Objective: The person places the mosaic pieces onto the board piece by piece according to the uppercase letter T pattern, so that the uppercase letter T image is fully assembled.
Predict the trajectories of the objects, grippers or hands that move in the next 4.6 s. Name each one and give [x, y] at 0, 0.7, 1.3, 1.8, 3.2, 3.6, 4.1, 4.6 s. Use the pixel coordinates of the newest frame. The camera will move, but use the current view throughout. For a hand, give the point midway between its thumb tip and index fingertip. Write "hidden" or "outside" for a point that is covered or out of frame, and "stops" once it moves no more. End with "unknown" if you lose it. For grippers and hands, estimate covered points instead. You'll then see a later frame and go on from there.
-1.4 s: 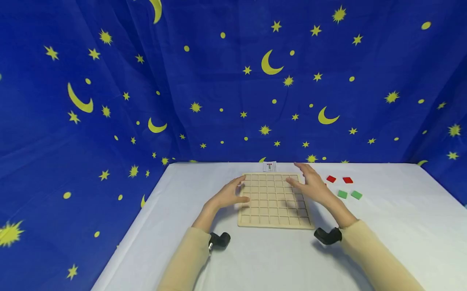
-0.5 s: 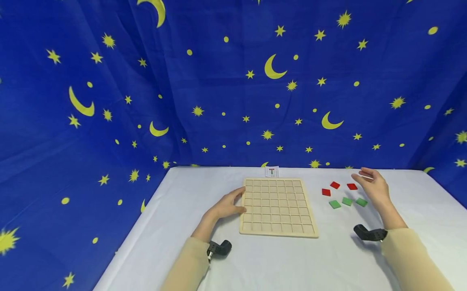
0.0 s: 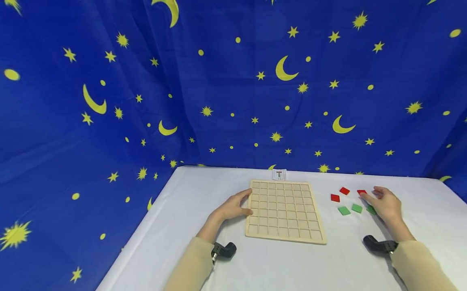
red square tile: [362, 192] [363, 193] [359, 179] [320, 168] [272, 186] [271, 191] stops
right hand: [369, 192] [365, 194] [362, 179] [322, 168] [272, 184] [271, 190] stops

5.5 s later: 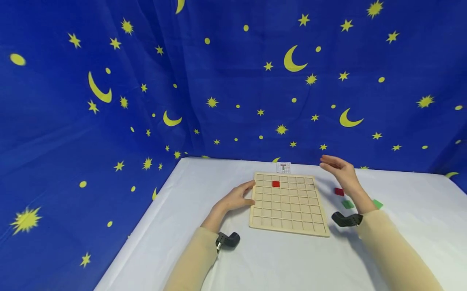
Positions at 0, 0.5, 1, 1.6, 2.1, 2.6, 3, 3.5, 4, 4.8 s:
red square tile: [349, 185] [349, 185] [349, 185] [349, 185] [344, 169] [304, 168] [287, 172] [286, 178] [285, 183] [284, 184]
right hand: [321, 160] [356, 167] [353, 179] [350, 184] [344, 169] [305, 167] [288, 171] [286, 178] [285, 183] [283, 183]

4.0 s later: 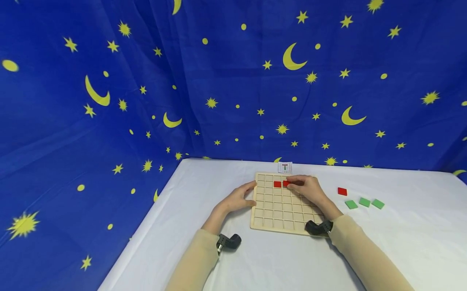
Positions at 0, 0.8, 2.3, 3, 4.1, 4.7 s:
red square tile: [342, 192] [342, 192] [342, 192] [341, 191] [333, 169] [296, 163]
right hand: [286, 183] [284, 184] [343, 173] [341, 187] [333, 169] [297, 162]

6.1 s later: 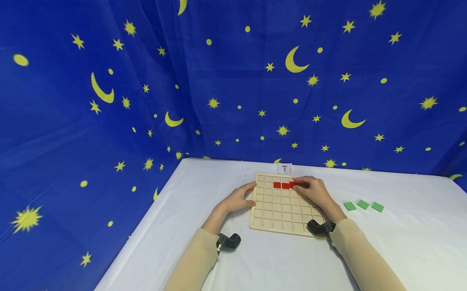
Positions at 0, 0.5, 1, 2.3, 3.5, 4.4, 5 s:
green square tile: [377, 207] [377, 207] [377, 207] [379, 207] [349, 177] [289, 177] [288, 189]
right hand: [292, 184] [294, 185] [294, 180] [380, 207] [352, 177] [291, 176] [287, 188]

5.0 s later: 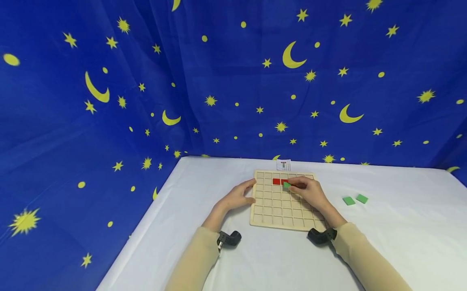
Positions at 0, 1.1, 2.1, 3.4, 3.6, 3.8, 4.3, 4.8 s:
green square tile: [362, 198] [362, 198] hidden [363, 199] [362, 199] [363, 199] [363, 195] [345, 184]
right hand: [286, 185] [287, 183] [334, 168] [362, 196] [362, 197] [363, 197] [363, 193] [347, 182]

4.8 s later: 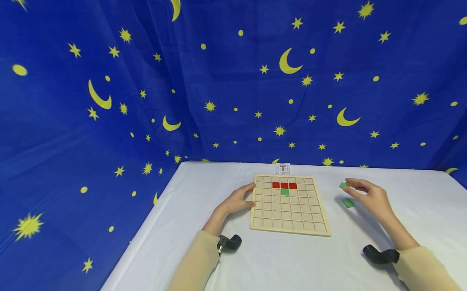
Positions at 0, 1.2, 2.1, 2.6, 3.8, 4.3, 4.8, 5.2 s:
green square tile: [344, 186] [284, 192] [285, 198] stops
right hand: [345, 184] [283, 190] [283, 198] [283, 199] [330, 187] [350, 198] [348, 201] [349, 204]

